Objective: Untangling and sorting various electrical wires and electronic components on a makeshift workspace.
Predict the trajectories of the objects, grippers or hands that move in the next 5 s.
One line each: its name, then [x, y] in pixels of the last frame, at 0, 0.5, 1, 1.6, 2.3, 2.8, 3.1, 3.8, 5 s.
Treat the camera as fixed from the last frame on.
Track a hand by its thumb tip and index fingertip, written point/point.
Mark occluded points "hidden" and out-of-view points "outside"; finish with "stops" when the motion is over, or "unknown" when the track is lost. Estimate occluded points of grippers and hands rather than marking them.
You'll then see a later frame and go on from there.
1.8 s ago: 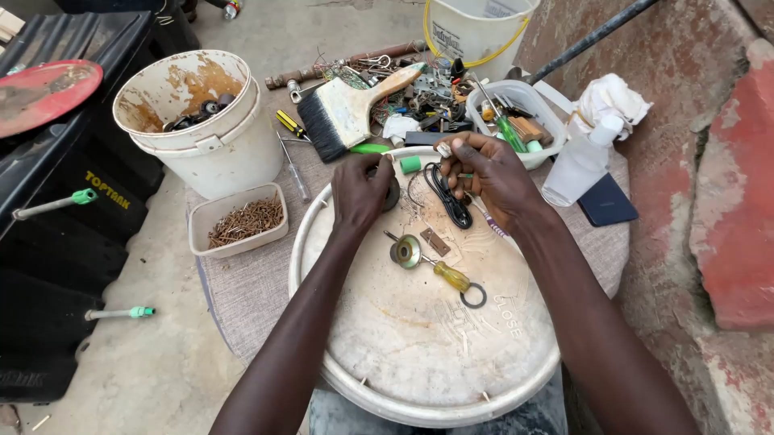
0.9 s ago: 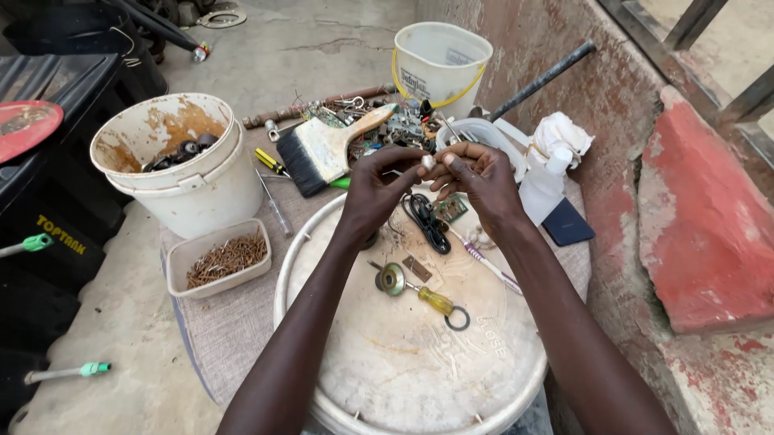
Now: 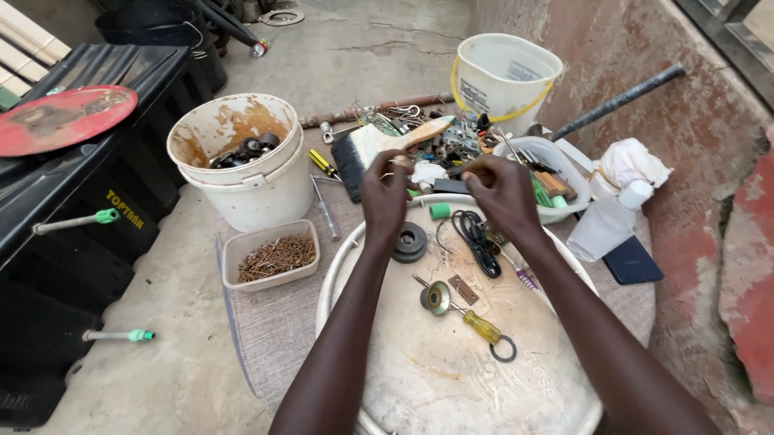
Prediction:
small white and metal cylindrical part: [400, 161] [351, 164] [347, 155] [367, 155] [392, 154] [394, 164] [392, 161] hidden [453, 137]
wide paintbrush with black bristles: [376, 147] [377, 142] [410, 112] [428, 129] [454, 128] [440, 136] [477, 144] [437, 185] [407, 144]
left hand: [403, 164]/[407, 156] [350, 167]/[352, 155] [346, 156]/[348, 151] [393, 155]/[395, 145] [383, 150]/[400, 141] [384, 157]/[401, 152] [380, 156]/[401, 151] [364, 157]/[373, 151] [444, 128]/[461, 127]
right hand: [466, 177]/[460, 171] [383, 164]/[397, 171] [433, 116]/[431, 130] [440, 170]/[468, 173] [458, 166]/[489, 181] [428, 169]/[447, 176] [457, 170]/[475, 165] [455, 221]/[462, 209] [485, 137]/[480, 123]

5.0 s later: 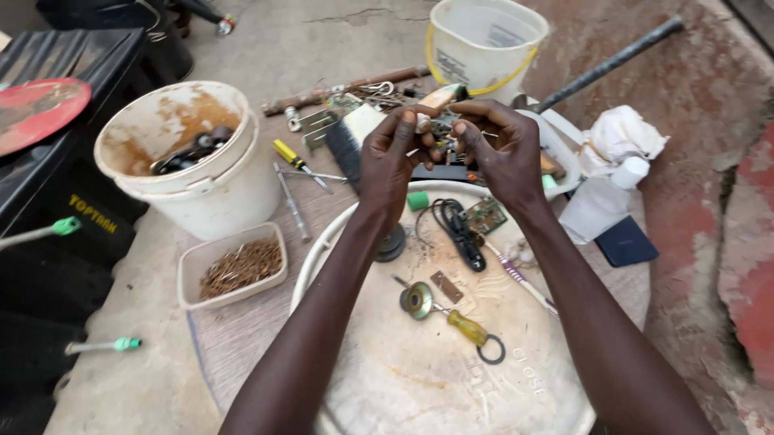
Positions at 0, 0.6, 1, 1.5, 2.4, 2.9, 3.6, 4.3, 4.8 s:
small white and metal cylindrical part: [423, 123] [453, 132] [452, 134] [447, 134] [455, 149] [450, 139] [439, 145] [422, 135] [432, 144]
left hand: [412, 113]/[432, 110] [440, 124]/[459, 121] [441, 123]/[453, 125] [438, 122]/[449, 134] [453, 135]/[453, 152] [436, 134]/[446, 133] [433, 135]/[443, 135] [412, 128]/[435, 129] [420, 133]/[440, 133]
right hand: [459, 121]/[452, 105] [465, 126]/[459, 122] [471, 129]/[470, 137] [455, 133]/[449, 128] [467, 145]/[467, 148] [471, 135]/[468, 138] [445, 149]/[445, 139] [468, 139]/[462, 143] [453, 140]/[448, 126]

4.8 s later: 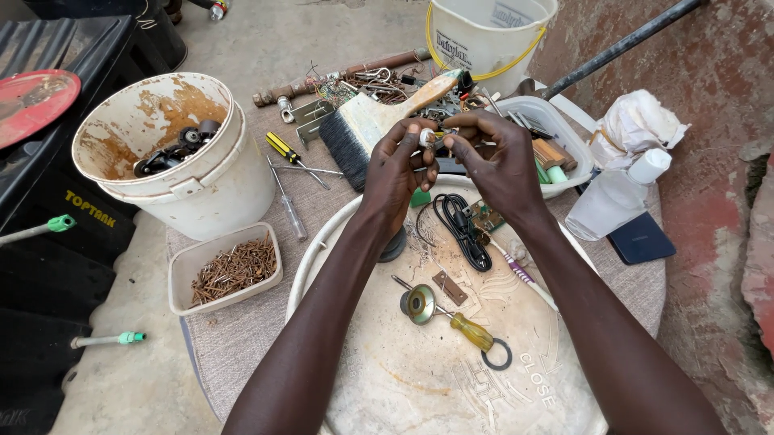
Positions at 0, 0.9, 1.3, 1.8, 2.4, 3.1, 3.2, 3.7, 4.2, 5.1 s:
small white and metal cylindrical part: [427, 138] [434, 146] [435, 144] [442, 145] [439, 137] [375, 238] stops
dark gray round wheel with pale underside: [392, 244] [392, 244] [392, 244] [392, 244] [392, 244] [363, 254] [361, 254] stops
left hand: [414, 127]/[436, 126] [429, 133]/[441, 143] [425, 131]/[437, 136] [431, 134]/[445, 135] [432, 130]/[435, 126] [384, 264]/[372, 219] [383, 262]/[371, 221] [380, 265]/[370, 223] [380, 263]/[370, 221] [374, 263]/[368, 222]
right hand: [450, 133]/[444, 118] [440, 136]/[446, 162] [453, 132]/[443, 139] [465, 133]/[455, 139] [442, 136]/[435, 125] [379, 240]/[372, 234] [378, 240]/[374, 235] [375, 238]/[377, 239] [373, 238]/[374, 235] [378, 238]/[381, 240]

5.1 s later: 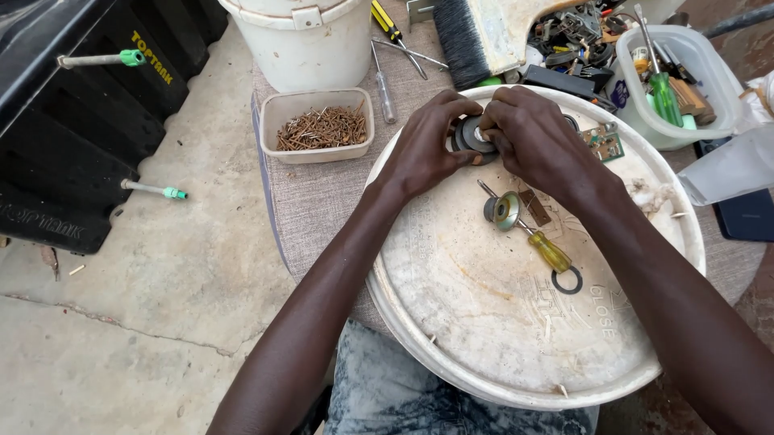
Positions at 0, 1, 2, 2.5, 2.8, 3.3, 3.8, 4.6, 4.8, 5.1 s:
dark gray round wheel with pale underside: [475, 138] [482, 138] [479, 141] [476, 142] [478, 143] [474, 143] [476, 143] [501, 113] [506, 109] [529, 99]
left hand: [474, 159]/[484, 113] [480, 139]/[480, 107] [479, 138]/[485, 120] [474, 139]/[481, 126] [474, 139]/[485, 126] [474, 137]/[480, 124] [477, 135]/[483, 124] [475, 140]/[461, 96] [528, 137]/[515, 52] [556, 133]/[538, 41]
right hand: [486, 135]/[490, 137] [496, 131]/[491, 118] [499, 140]/[491, 124] [493, 140]/[493, 125] [489, 141]/[489, 131] [481, 137]/[483, 122] [483, 138]/[484, 128] [496, 125]/[493, 80] [543, 87]/[507, 77] [565, 69]/[529, 66]

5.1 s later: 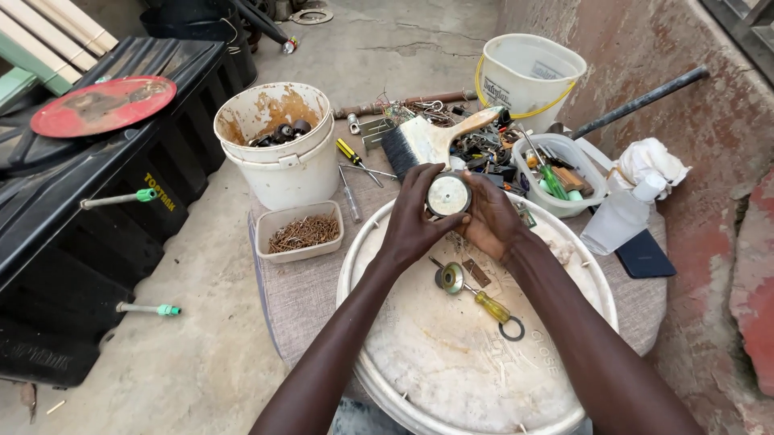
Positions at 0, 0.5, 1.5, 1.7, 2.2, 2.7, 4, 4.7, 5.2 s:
dark gray round wheel with pale underside: [447, 196] [467, 164] [295, 119] [295, 117] [315, 130] stops
coiled black cable: [492, 246] [492, 246] [492, 246] [492, 246] [492, 246] [492, 246] [492, 246] [490, 196] [488, 144]
left hand: [470, 216]/[444, 161] [433, 160]/[426, 139] [434, 196]/[430, 201] [439, 193]/[430, 202] [442, 197]/[443, 209] [442, 202]/[441, 210] [424, 188]/[418, 186] [466, 184]/[466, 177] [472, 159]/[493, 155]
right hand: [468, 174]/[446, 174] [473, 177]/[478, 141] [310, 142]/[305, 127] [305, 122]/[307, 121] [328, 129]/[322, 121] [321, 124]/[310, 121] [510, 186]/[505, 181] [490, 175]/[493, 176] [522, 135]/[516, 135]

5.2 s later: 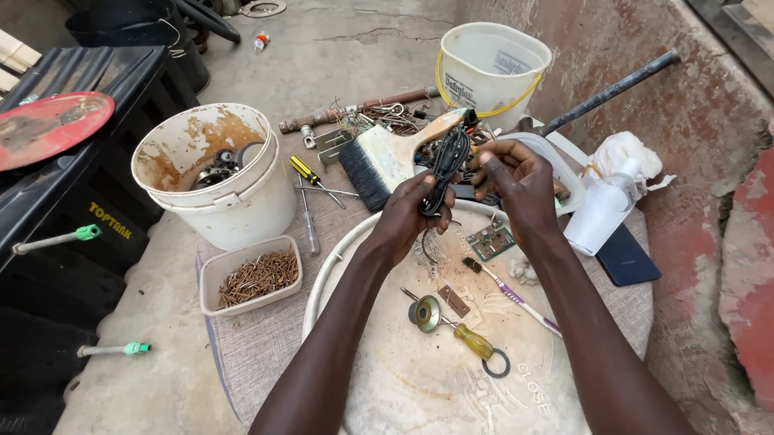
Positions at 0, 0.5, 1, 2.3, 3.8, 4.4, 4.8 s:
coiled black cable: [444, 172] [440, 169] [443, 174] [447, 183] [450, 159] [447, 178] [467, 170]
left hand: [431, 181]/[455, 173] [435, 191]/[453, 171] [432, 191]/[450, 176] [435, 187]/[455, 196] [444, 192]/[442, 167] [446, 190]/[441, 159] [456, 192]/[449, 166]
right hand: [482, 153]/[476, 152] [454, 178]/[445, 165] [449, 188]/[447, 186] [464, 175]/[461, 180] [463, 171]/[453, 170] [473, 173]/[456, 174] [486, 169]/[472, 161]

